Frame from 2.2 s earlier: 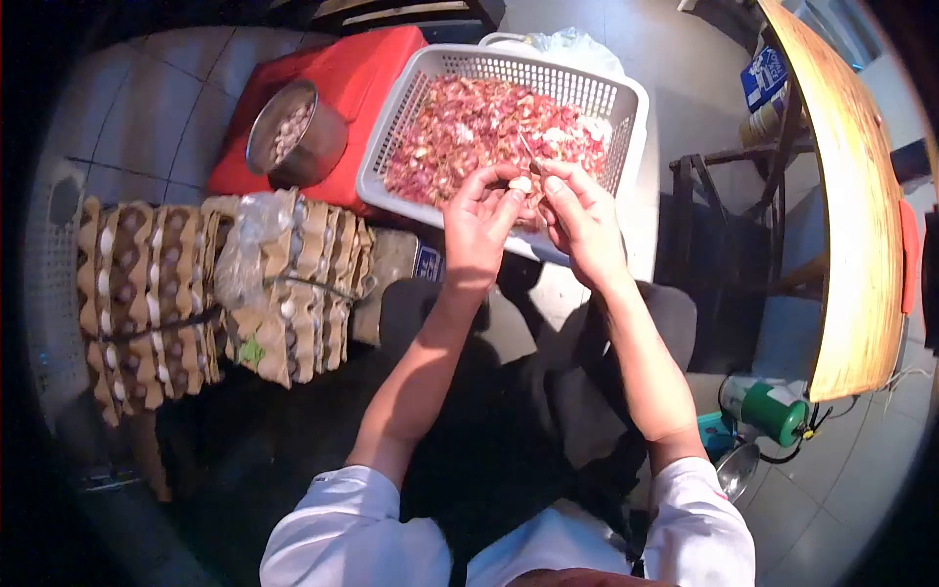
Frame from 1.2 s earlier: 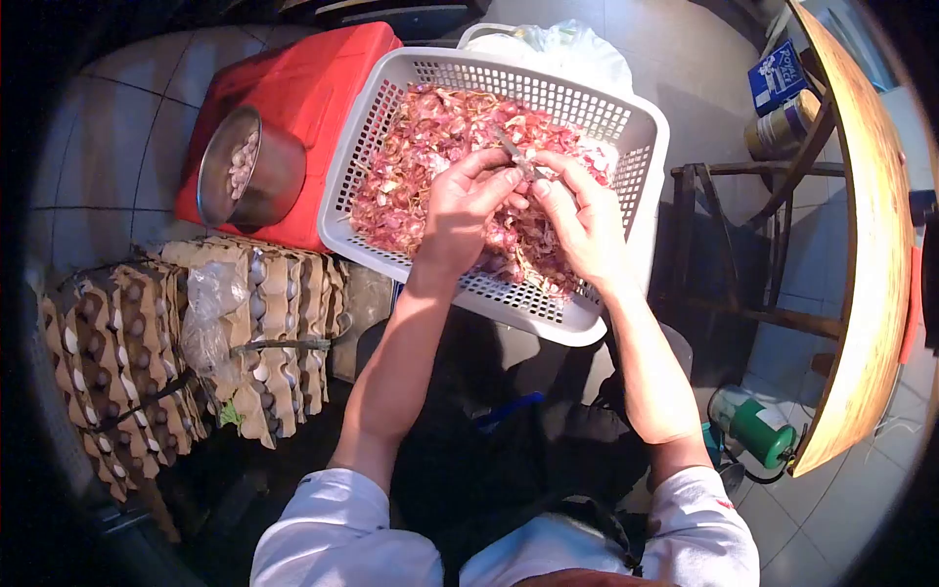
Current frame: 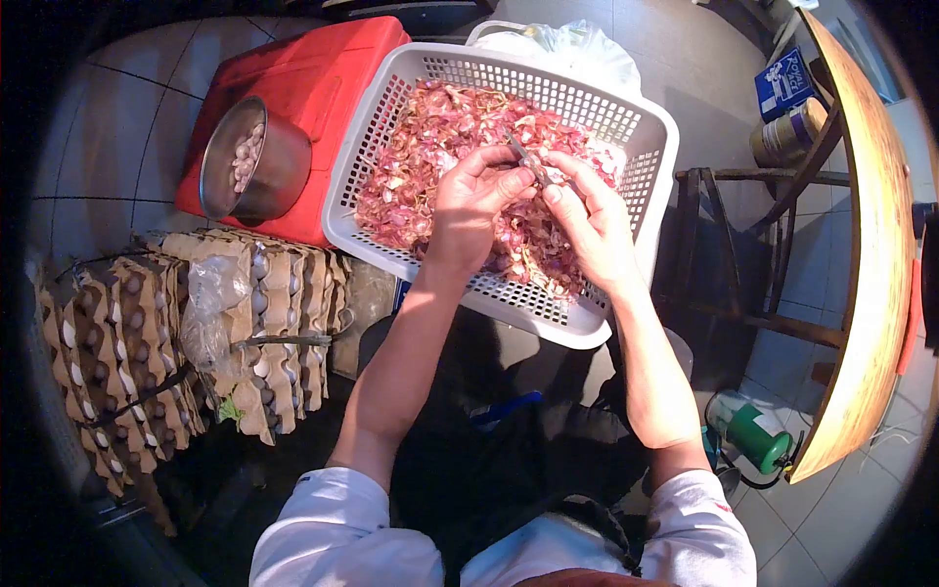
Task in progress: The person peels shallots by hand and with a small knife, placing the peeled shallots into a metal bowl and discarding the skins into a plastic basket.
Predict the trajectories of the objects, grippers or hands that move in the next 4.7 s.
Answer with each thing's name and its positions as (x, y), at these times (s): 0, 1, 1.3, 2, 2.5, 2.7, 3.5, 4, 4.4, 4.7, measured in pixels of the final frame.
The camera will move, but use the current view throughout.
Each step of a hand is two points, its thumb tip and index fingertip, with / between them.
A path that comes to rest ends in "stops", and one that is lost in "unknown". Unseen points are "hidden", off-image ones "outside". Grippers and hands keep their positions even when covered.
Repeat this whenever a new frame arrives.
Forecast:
small knife: (530, 163) hidden hidden (638, 143) (638, 147) (627, 135) (601, 121) (604, 122) (603, 120) (566, 147)
pink shallot: hidden hidden hidden hidden (526, 190) (551, 166) (550, 154) (542, 152) (524, 151) (527, 159)
left hand: (517, 173)/(518, 154) (389, 141)/(396, 129) (249, 127)/(228, 125) (531, 274)/(520, 242) (534, 197)/(535, 175) (556, 184)/(555, 153) (552, 155)/(559, 159) (548, 152)/(556, 143) (536, 144)/(527, 127) (518, 139)/(535, 153)
right hand: (550, 191)/(548, 157) (575, 166)/(592, 138) (607, 169)/(617, 142) (645, 179)/(642, 157) (649, 179)/(642, 157) (636, 173)/(635, 151) (607, 148)/(606, 129) (610, 149)/(604, 131) (611, 149)/(608, 133) (579, 165)/(582, 144)

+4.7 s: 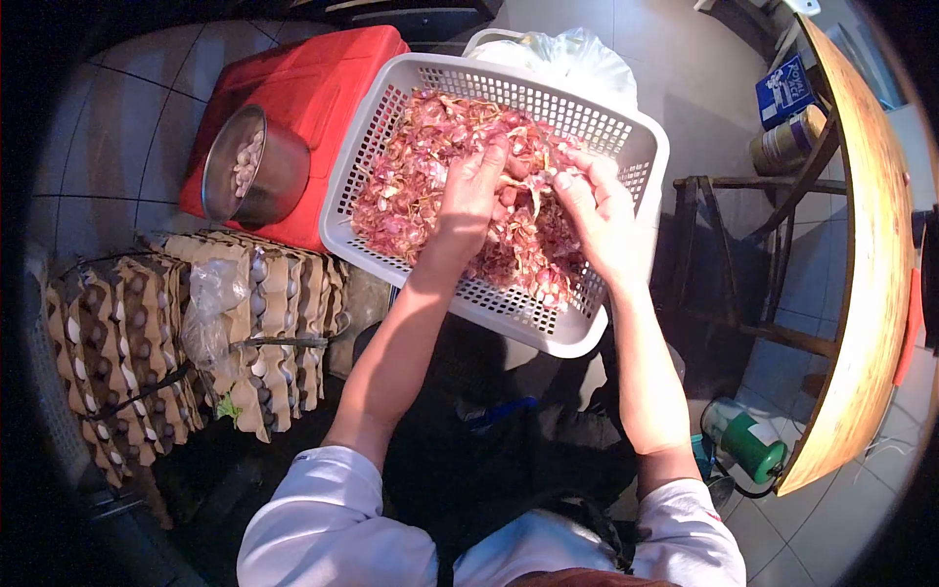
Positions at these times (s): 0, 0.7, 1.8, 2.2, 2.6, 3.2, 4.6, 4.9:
small knife: (553, 158) (546, 156) (533, 162) (536, 154) (524, 163) (542, 160) hidden hidden
pink shallot: (515, 170) (534, 162) (527, 166) (532, 168) (513, 162) (536, 173) (540, 189) (546, 184)
left hand: (506, 151)/(523, 164) (526, 163)/(539, 144) (527, 167)/(527, 153) (535, 180)/(530, 157) (516, 167)/(518, 147) (538, 181)/(536, 162) (534, 188)/(541, 177) (542, 191)/(546, 181)
right hand: (565, 177)/(570, 155) (560, 180)/(566, 156) (547, 187)/(548, 162) (551, 181)/(557, 158) (550, 191)/(558, 174) (561, 176)/(555, 159) (542, 190)/(549, 181) (542, 194)/(549, 176)

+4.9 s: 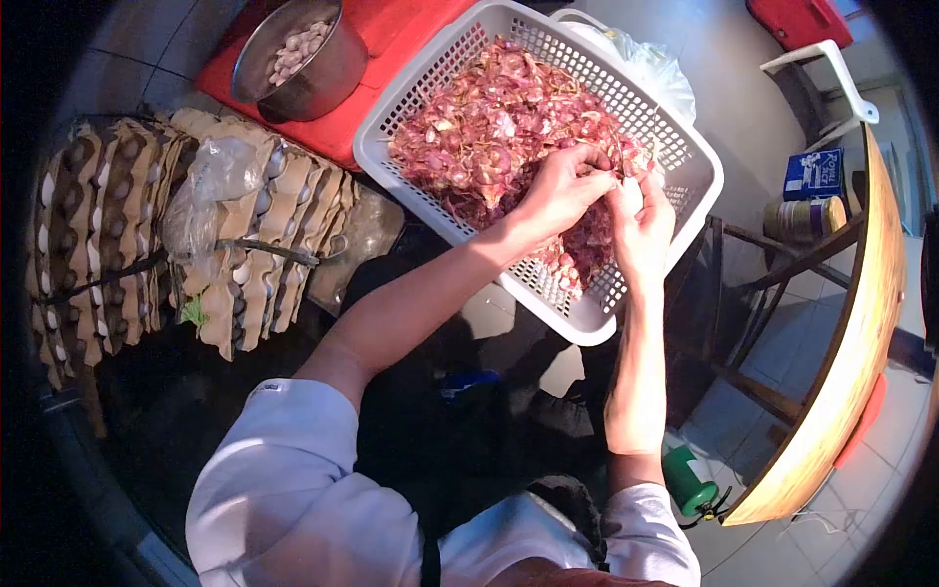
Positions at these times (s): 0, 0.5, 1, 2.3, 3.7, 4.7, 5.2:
pink shallot: (615, 175) (611, 182) (604, 167) (611, 157) stops
left hand: (608, 180)/(613, 172) (609, 182)/(608, 183) (602, 176)/(612, 174) (603, 159)/(615, 145) (607, 159)/(615, 144) (613, 168)/(617, 148) (606, 160)/(616, 141)
right hand: (612, 183)/(621, 169) (615, 184)/(625, 165) (632, 177)/(631, 159) (624, 182)/(633, 158) (623, 185)/(632, 157) (635, 180)/(635, 161) (625, 184)/(636, 151)

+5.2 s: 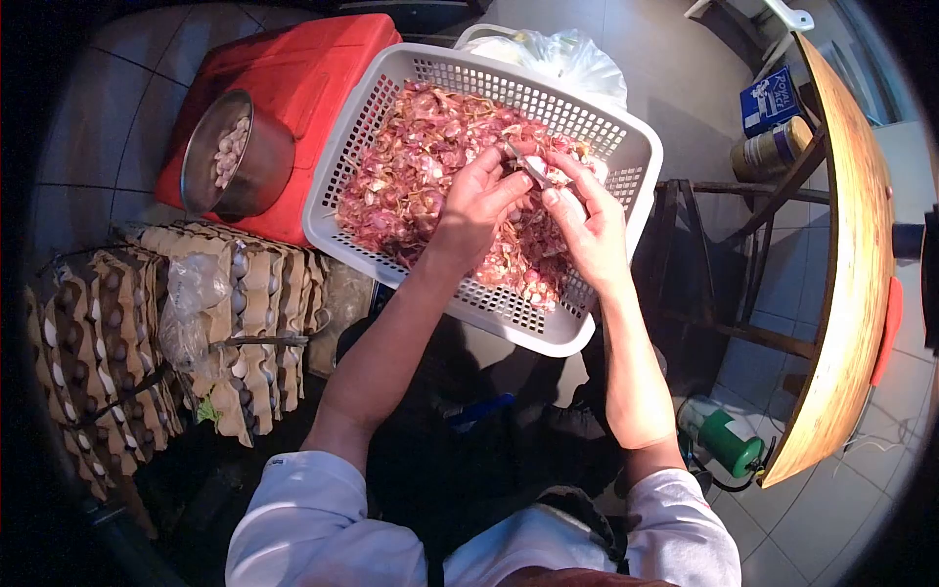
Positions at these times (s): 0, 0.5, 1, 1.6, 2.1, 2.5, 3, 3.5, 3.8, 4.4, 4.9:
small knife: (531, 170) (554, 162) (535, 169) (540, 161) (529, 165) (539, 160) (528, 165) (552, 160) (542, 161) stops
right hand: (549, 194)/(552, 156) (563, 184)/(562, 155) (550, 192)/(552, 158) (559, 186)/(553, 158) (548, 195)/(555, 153) (557, 186)/(554, 157) (550, 193)/(553, 154) (565, 183)/(560, 157) (558, 188)/(558, 151) (552, 191)/(549, 161) (558, 187)/(549, 161)

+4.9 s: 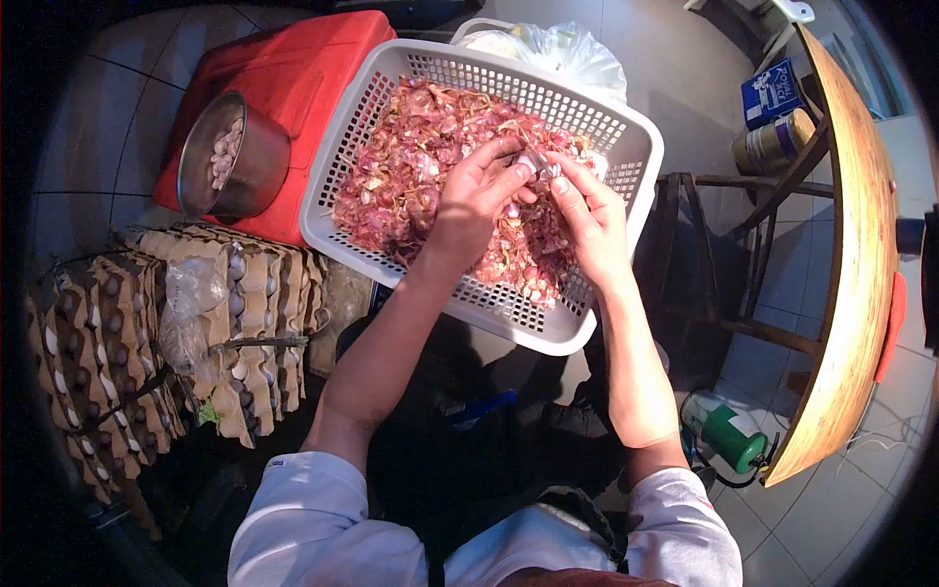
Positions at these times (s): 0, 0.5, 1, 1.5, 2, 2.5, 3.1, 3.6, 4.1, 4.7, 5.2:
small knife: (538, 158) (549, 154) (547, 155) (538, 158) (558, 154) (539, 155) (568, 152) (541, 160) (532, 163) (560, 155) (553, 159)
right hand: (556, 183)/(546, 157) (562, 175)/(569, 139) (556, 181)/(553, 152) (550, 184)/(552, 153) (569, 176)/(560, 153) (552, 183)/(551, 152) (579, 170)/(571, 144) (553, 186)/(551, 152) (549, 188)/(550, 153) (572, 175)/(563, 154) (564, 179)/(554, 160)

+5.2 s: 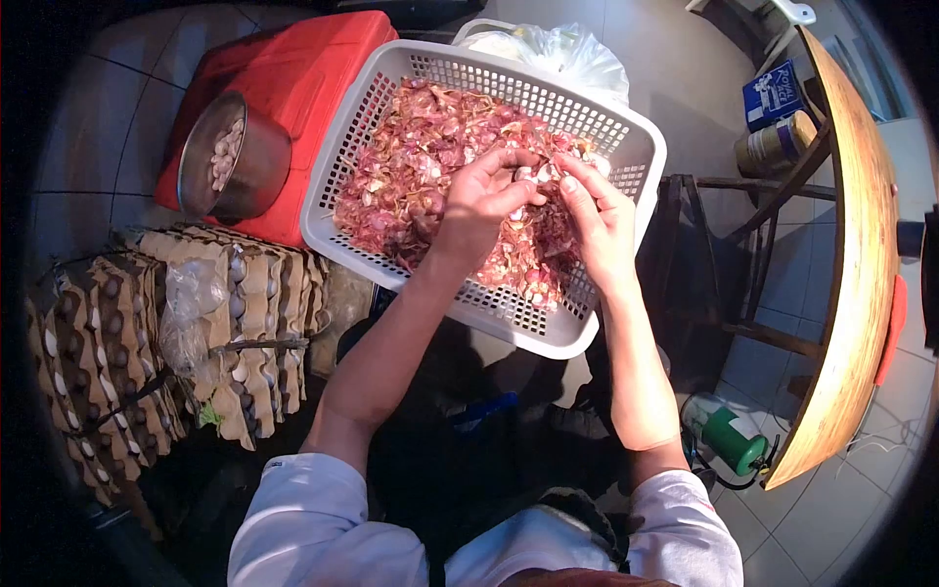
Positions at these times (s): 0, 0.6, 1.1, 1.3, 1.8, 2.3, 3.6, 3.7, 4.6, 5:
small knife: (556, 161) (538, 167) (537, 167) (535, 167) (541, 167) (570, 150) (652, 141) (653, 142) (609, 130) (564, 148)
left hand: (530, 183)/(531, 163) (523, 171)/(523, 154) (525, 169)/(525, 154) (520, 167)/(522, 153) (533, 179)/(529, 162) (525, 175)/(534, 155) (491, 248)/(481, 235) (490, 245)/(481, 228) (551, 160)/(553, 140) (546, 161)/(557, 159)
right hand: (567, 182)/(557, 163) (553, 192)/(555, 165) (552, 190)/(547, 165) (549, 193)/(547, 164) (552, 190)/(552, 169) (586, 167)/(570, 163) (658, 175)/(652, 150) (659, 175)/(654, 150) (617, 159)/(616, 137) (577, 171)/(573, 151)

